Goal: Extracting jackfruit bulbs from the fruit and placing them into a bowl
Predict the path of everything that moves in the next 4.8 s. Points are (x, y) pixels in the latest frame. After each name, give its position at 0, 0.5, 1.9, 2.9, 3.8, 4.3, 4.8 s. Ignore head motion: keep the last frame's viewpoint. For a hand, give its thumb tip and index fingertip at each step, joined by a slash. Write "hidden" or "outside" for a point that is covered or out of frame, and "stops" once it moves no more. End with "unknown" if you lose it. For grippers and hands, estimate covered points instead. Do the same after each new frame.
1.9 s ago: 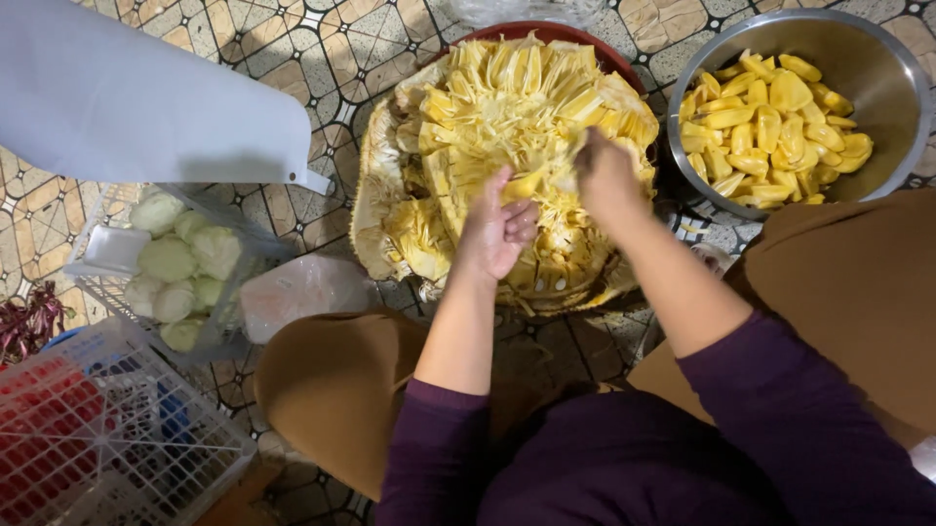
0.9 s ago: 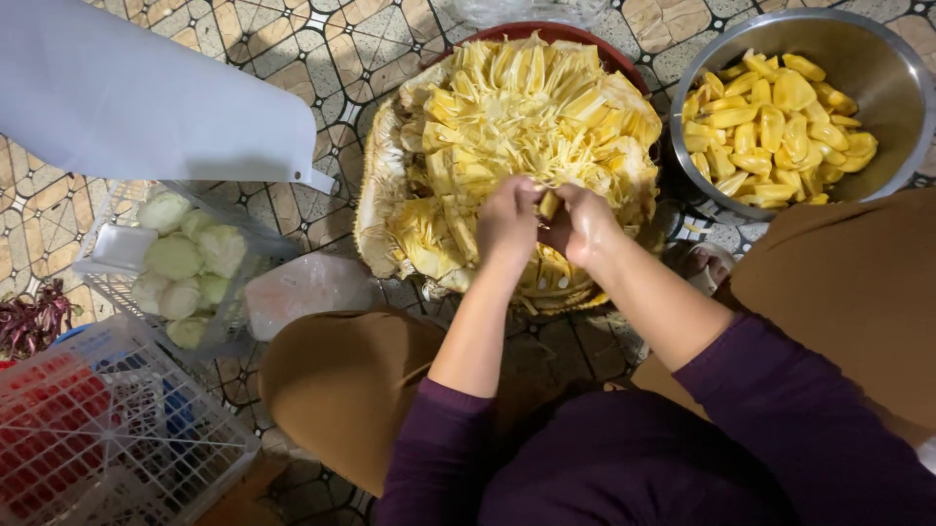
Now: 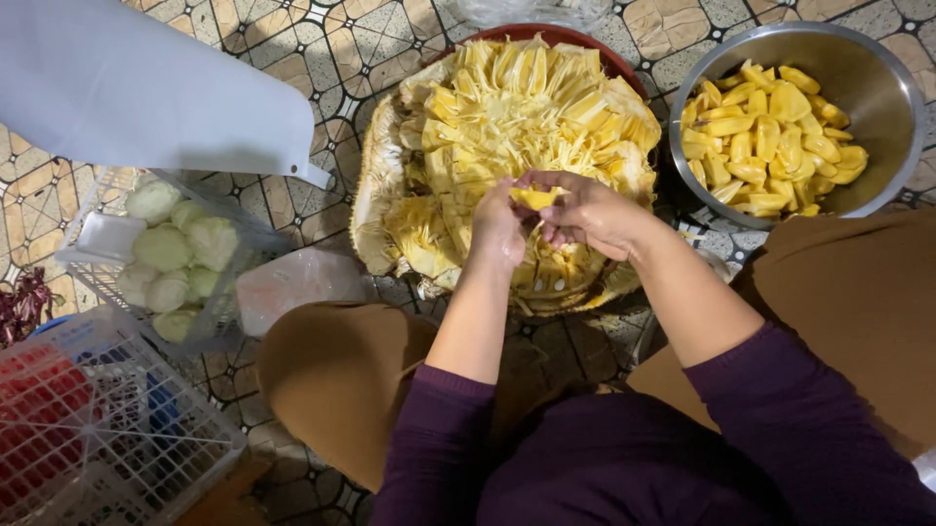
yellow jackfruit bulb: hidden hidden hidden hidden (490, 152) (525, 126) (542, 164)
left hand: (503, 179)/(524, 177) (503, 178)/(517, 171) (477, 213)/(443, 219) (444, 231)/(432, 225) (444, 230)/(436, 227) (457, 184)/(433, 183) (506, 171)/(506, 172)
right hand: (544, 212)/(531, 185) (536, 211)/(518, 192) (566, 172)/(566, 172) (474, 160)/(473, 153) (494, 162)/(485, 149) (532, 115)/(510, 106) (540, 147)/(538, 121)

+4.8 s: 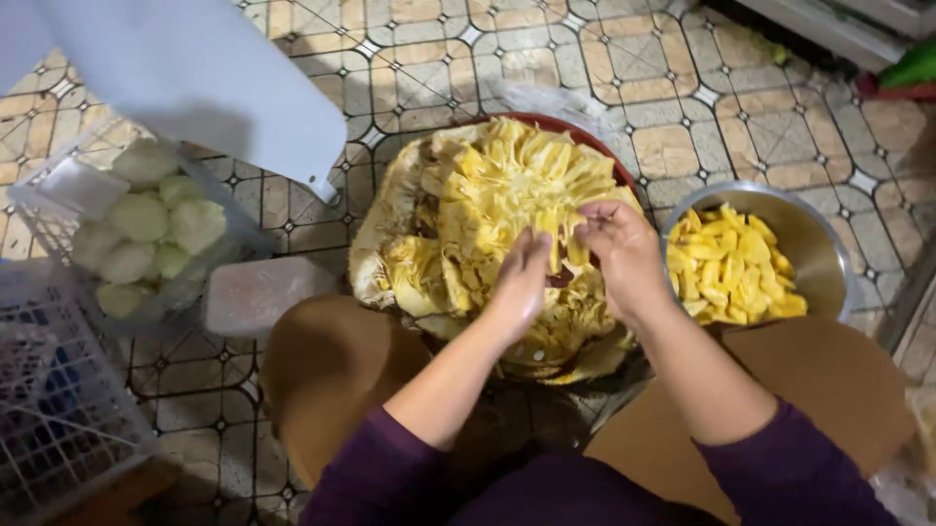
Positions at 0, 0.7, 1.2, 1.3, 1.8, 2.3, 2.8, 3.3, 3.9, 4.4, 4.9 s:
yellow jackfruit bulb: (576, 241) (559, 242) (568, 252) (572, 261) (597, 253) (649, 246) (594, 279) hidden hidden hidden hidden
yellow jackfruit bulb: (547, 237) (517, 228) (531, 244) (530, 242) (528, 238) (544, 249) (549, 249) (548, 262) (540, 231) (548, 224) (562, 230)
left hand: (540, 238)/(532, 238) (548, 233)/(541, 223) (549, 222)/(551, 213) (554, 226)/(554, 219) (564, 244)/(557, 237) (566, 237)/(561, 244) (573, 254)/(561, 253) (566, 244)/(566, 247) (544, 225)/(552, 232) (543, 220)/(558, 203) (559, 234)/(558, 218)
right hand: (578, 227)/(582, 205) (566, 250)/(564, 221) (571, 247)/(570, 232) (572, 247)/(574, 234) (605, 224)/(601, 228) (637, 224)/(631, 207) (581, 260)/(575, 235) (670, 227)/(680, 200) (599, 218)/(589, 229) (579, 221)/(575, 210) (582, 214)/(576, 215)

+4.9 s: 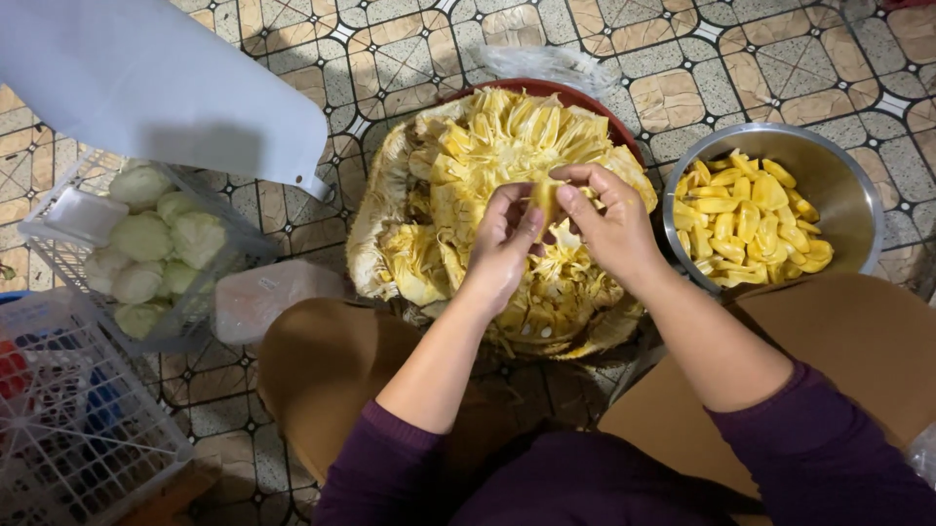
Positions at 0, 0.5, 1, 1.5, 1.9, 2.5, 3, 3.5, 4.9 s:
yellow jackfruit bulb: (544, 202) (553, 223) (510, 200) (489, 198) hidden hidden hidden hidden hidden
left hand: (540, 207)/(540, 189) (537, 218)/(556, 216) (483, 189)/(516, 181) (466, 188)/(497, 174) (548, 218)/(555, 221) (454, 215)/(427, 227) (442, 194)/(423, 208) (440, 193)/(424, 207) (454, 179)/(437, 163)
right hand: (564, 183)/(558, 184) (580, 186)/(570, 199) (606, 174)/(594, 183) (547, 242)/(535, 193) (589, 236)/(570, 219) (521, 217)/(513, 207) (476, 148)/(472, 136) (488, 140)/(497, 143) (465, 172)/(464, 159)

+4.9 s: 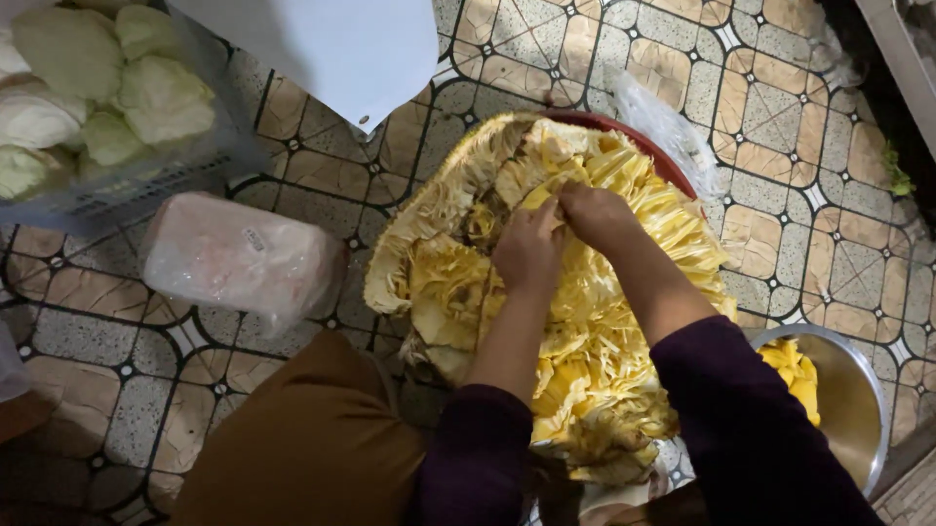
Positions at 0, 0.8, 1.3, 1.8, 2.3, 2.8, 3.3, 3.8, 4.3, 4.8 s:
left hand: (558, 231)/(551, 203) (538, 175)/(528, 185) (566, 212)/(536, 202) (563, 220)/(544, 199) (558, 220)/(542, 196) (557, 222)/(544, 198) (555, 222)/(543, 200) (558, 223)/(540, 195) (554, 225)/(532, 202) (549, 220)/(532, 205)
right hand: (559, 217)/(566, 201) (590, 191)/(573, 166) (564, 206)/(556, 180) (561, 204)/(548, 182) (576, 185)/(572, 155) (563, 179)/(551, 165) (568, 205)/(557, 185) (617, 190)/(619, 174) (617, 245)/(620, 240) (586, 183)/(602, 173)

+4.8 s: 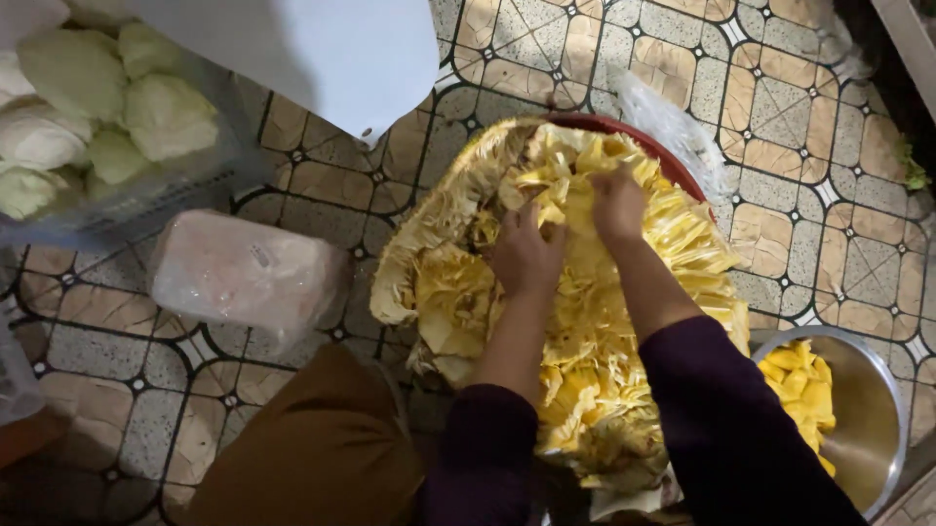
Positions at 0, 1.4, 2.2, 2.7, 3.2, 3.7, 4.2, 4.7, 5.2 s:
yellow jackfruit bulb: hidden hidden (847, 377) outside outside hidden hidden hidden hidden
bunch of yellow jackfruit bulbs: hidden hidden (769, 377) (820, 493) (715, 493) (723, 485) (738, 469) (800, 515) (818, 505)
left hand: (556, 226)/(538, 210) (561, 226)/(542, 208) (812, 397)/(806, 373) (865, 525)/(848, 474) (781, 471)/(751, 445) (748, 426)/(771, 448) (731, 447)/(760, 425) (822, 520)/(827, 486) (782, 456)/(795, 439)
right hand: (592, 185)/(608, 174) (520, 192)/(534, 168) (835, 378)/(828, 367) outside outside (886, 507)/(924, 464) (742, 477)/(747, 443) (774, 496)/(773, 453) (819, 513)/(799, 453)

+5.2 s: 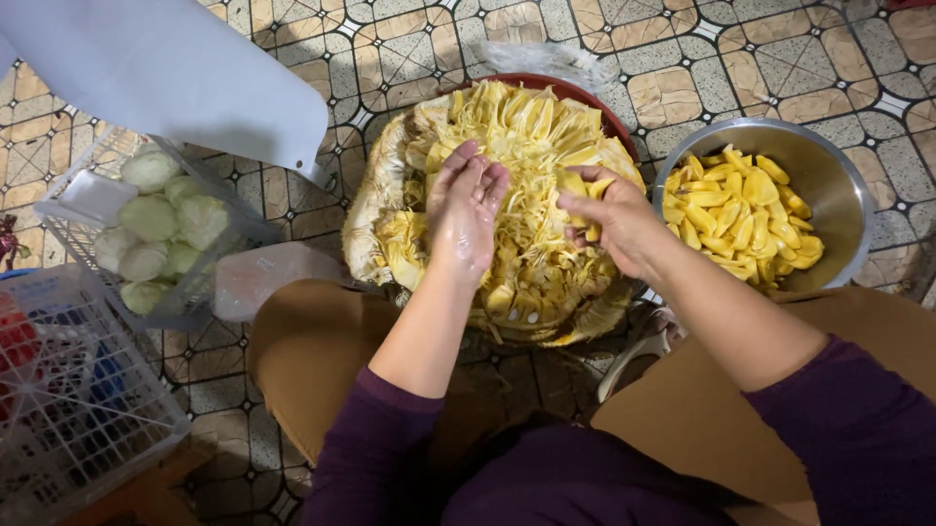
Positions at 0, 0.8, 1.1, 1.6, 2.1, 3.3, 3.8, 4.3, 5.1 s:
bunch of yellow jackfruit bulbs: (582, 202) (594, 185) (597, 189) (719, 154) hidden hidden hidden hidden hidden
yellow jackfruit bulb: hidden hidden hidden hidden hidden (506, 195) (512, 204) (511, 202) (479, 211)
left hand: (478, 163)/(481, 150) (566, 202)/(564, 203) (565, 210)/(563, 213) (485, 176)/(461, 176) (471, 216)/(435, 196) (521, 202)/(514, 179) (514, 204)/(505, 184) (496, 194)/(513, 181) (449, 192)/(476, 187)
right hand: (565, 199)/(566, 181) (600, 180)/(587, 163) (605, 183)/(591, 168) (713, 172)/(725, 147) (528, 168)/(519, 170) (545, 185)/(538, 161) (520, 189)/(521, 192) (561, 171)/(552, 175) (512, 222)/(518, 203)

